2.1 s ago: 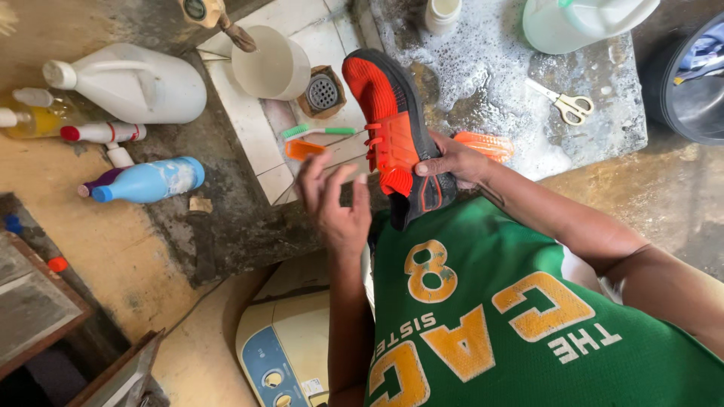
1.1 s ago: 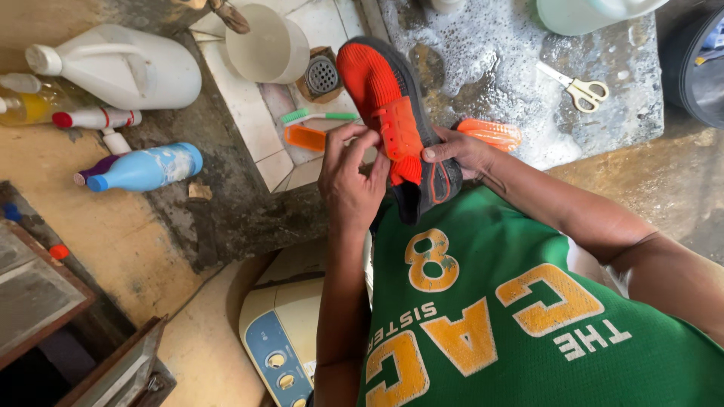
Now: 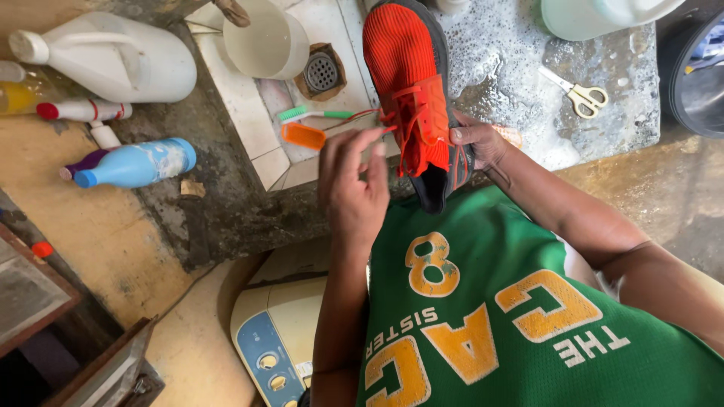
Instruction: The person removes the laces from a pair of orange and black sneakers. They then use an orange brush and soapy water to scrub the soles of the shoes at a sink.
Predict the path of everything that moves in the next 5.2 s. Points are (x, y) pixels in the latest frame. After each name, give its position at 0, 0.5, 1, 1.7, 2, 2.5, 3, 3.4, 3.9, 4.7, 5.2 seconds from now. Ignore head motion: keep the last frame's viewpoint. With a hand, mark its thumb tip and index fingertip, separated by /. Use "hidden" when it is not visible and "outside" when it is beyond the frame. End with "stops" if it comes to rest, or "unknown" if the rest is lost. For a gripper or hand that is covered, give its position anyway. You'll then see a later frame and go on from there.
orange and black sneaker: (416, 104) (402, 111) (400, 126) (385, 155) (416, 142) (420, 151) (407, 136) (399, 140) (403, 145) (399, 150) (394, 148)
orange shoelace: (405, 122) (386, 130) (404, 137) (353, 175) (238, 223) (387, 158) (360, 133) (366, 143) (364, 138) (351, 147) (361, 170)
left hand: (377, 146)/(374, 128) (388, 156)/(389, 145) (362, 138)/(357, 111) (312, 180)/(292, 162) (43, 284)/(68, 280) (385, 172)/(368, 160) (380, 160)/(374, 143) (361, 156)/(353, 146) (391, 156)/(378, 140) (338, 156)/(330, 132) (352, 175)/(357, 180)
right hand: (454, 136)/(413, 110) (430, 148)/(407, 101) (442, 151)/(402, 129) (437, 167)/(390, 153) (459, 157)/(422, 145) (467, 155)/(430, 156) (446, 156)/(412, 139) (429, 159)/(404, 125) (443, 153)/(412, 147) (442, 163)/(408, 147) (422, 166)/(402, 134)

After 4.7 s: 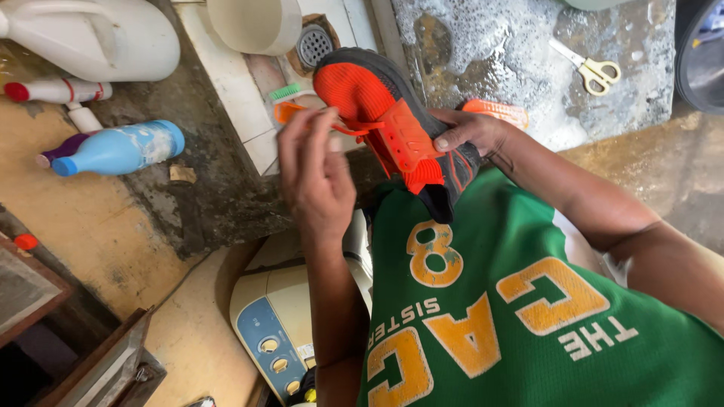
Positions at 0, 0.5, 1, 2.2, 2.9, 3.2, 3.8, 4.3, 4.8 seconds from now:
orange and black sneaker: (398, 130) (393, 128) (410, 114) (377, 174) (360, 170) (361, 156) (354, 152) (360, 151) (316, 168)
orange shoelace: (351, 128) (358, 153) (233, 216) (309, 187) (291, 163) (304, 176) (284, 163) (268, 189) (221, 202)
left hand: (336, 138)/(327, 111) (352, 159)/(356, 164) (152, 260)/(162, 231) (280, 210)/(281, 202) (317, 198)/(307, 214) (250, 209)/(261, 214) (252, 184)/(246, 183) (247, 207)/(243, 206) (254, 216)/(231, 217)
right hand: (444, 145)/(407, 127) (423, 148)/(401, 112) (444, 120)/(412, 120) (419, 176)/(384, 185) (397, 175)/(373, 176) (402, 166)/(368, 169) (389, 158)/(355, 159) (394, 155)/(362, 161) (340, 164)/(335, 174)

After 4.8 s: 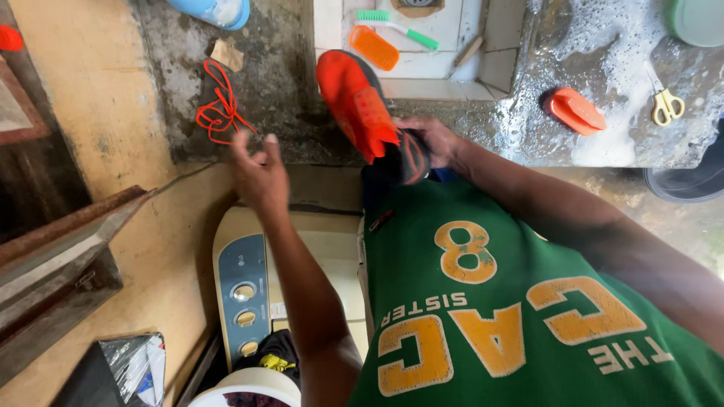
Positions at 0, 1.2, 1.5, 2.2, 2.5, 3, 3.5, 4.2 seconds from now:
orange and black sneaker: (368, 115) (294, 116) hidden hidden hidden hidden hidden hidden
orange and black sneaker: hidden hidden (403, 318) (403, 318) (403, 318) (403, 318) (412, 284) (423, 242)
left hand: (275, 140)/(243, 130) (349, 214)/(348, 206) (408, 264)/(404, 256) (416, 299)/(417, 296) (413, 321)/(418, 315) (391, 311)/(396, 307) (378, 278)/(383, 276) (421, 258)/(423, 257)
right hand: (398, 121)/(381, 131) (467, 185)/(454, 175) (499, 185)/(487, 176) (569, 226)/(566, 219) (580, 200)/(572, 203) (583, 209)/(582, 197) (591, 192)/(593, 182) (590, 189)/(589, 183)

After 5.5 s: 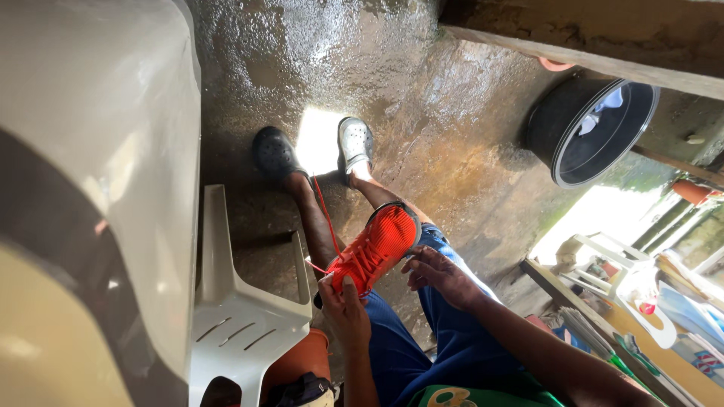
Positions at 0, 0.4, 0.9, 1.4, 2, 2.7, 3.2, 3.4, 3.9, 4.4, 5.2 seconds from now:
orange and black sneaker: (373, 251) (368, 256) (354, 267) (362, 279) (370, 266) (360, 247) (370, 248) (370, 247) (367, 246) (381, 255) (598, 364)
orange shoelace: (353, 260) (350, 265) (339, 275) (346, 276) (363, 246) (333, 238) (322, 231) (315, 232) (325, 233) (320, 243) outside
left hand: (345, 278)/(342, 274) (337, 282)/(334, 278) (339, 284)/(324, 284) (344, 283)/(329, 280) (349, 260)/(339, 259) (322, 240)/(315, 242) (302, 232)/(292, 232) (299, 239)/(291, 235) (311, 248)/(309, 250) (296, 244)/(291, 252) outside
right hand: (415, 263)/(406, 256) (411, 274)/(400, 262) (402, 280)/(390, 267) (381, 307)/(374, 274) (375, 301)/(374, 259) (358, 281)/(363, 255) (364, 278)/(364, 254) (362, 278)/(363, 252) (358, 276)/(355, 249) (367, 274)/(367, 255) (500, 301)/(477, 275)

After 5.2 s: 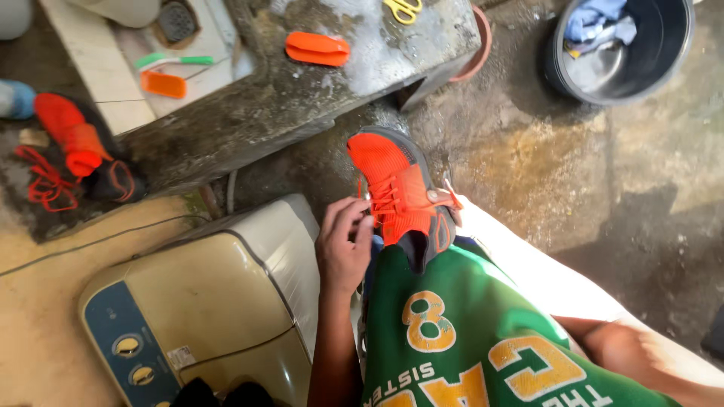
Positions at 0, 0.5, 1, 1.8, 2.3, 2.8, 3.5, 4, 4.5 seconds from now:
orange and black sneaker: (402, 194) (351, 181) (310, 169) (262, 135) (245, 133) (259, 138) (260, 136) (261, 126) (258, 117)
orange shoelace: (382, 199) (314, 203) (293, 182) (220, 132) (246, 137) (253, 143) (250, 148) (248, 146) (252, 132)
left hand: (365, 217)/(364, 204) (290, 235)/(299, 232) (220, 210)/(218, 200) (214, 149)/(219, 143) (258, 146)/(261, 146) (262, 160)/(268, 164) (257, 157)/(243, 152) (256, 151)/(244, 150) (249, 140)/(243, 137)
right hand: (425, 205)/(419, 203) (383, 173)/(364, 180) (334, 159)/(327, 164) (274, 115)/(284, 127) (271, 141)/(272, 126) (280, 122)/(284, 120) (277, 149)/(270, 146) (272, 148)/(274, 146) (276, 137)/(276, 142)

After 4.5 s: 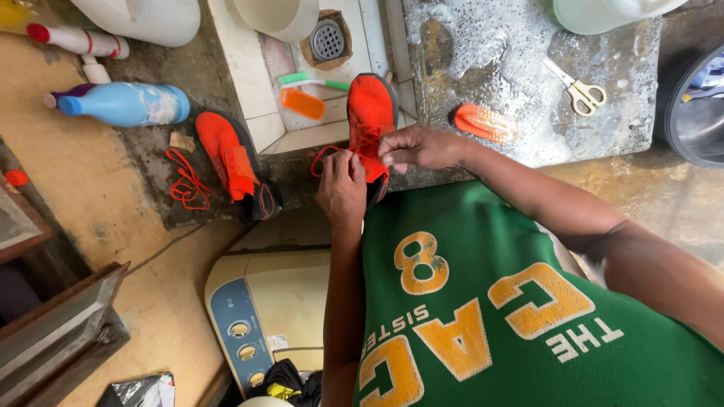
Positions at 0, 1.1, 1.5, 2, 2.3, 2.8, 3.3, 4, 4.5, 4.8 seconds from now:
orange and black sneaker: (371, 130) (369, 131) (363, 135) (346, 126) (361, 127) (377, 126) (377, 142) (384, 122) (370, 99) (376, 87)
orange shoelace: (360, 147) (378, 122) (363, 131) (343, 138) (351, 138) (371, 121) (344, 158) (376, 136) (339, 137) (359, 153)
left hand: (355, 156)/(349, 151) (355, 154)/(344, 145) (361, 161)/(352, 146) (320, 155)/(320, 159) (327, 150)/(329, 144) (371, 134)/(367, 131) (311, 157)/(299, 159) (373, 139)/(372, 136) (331, 170)/(328, 168) (343, 171)/(352, 167)
right hand: (389, 161)/(384, 162) (446, 100)/(440, 86) (375, 152)/(386, 134) (388, 134)/(389, 127) (391, 128)/(393, 124) (400, 123)/(400, 117) (403, 139)/(403, 134) (408, 140)/(384, 127) (389, 115)/(398, 67) (398, 121)/(411, 69)

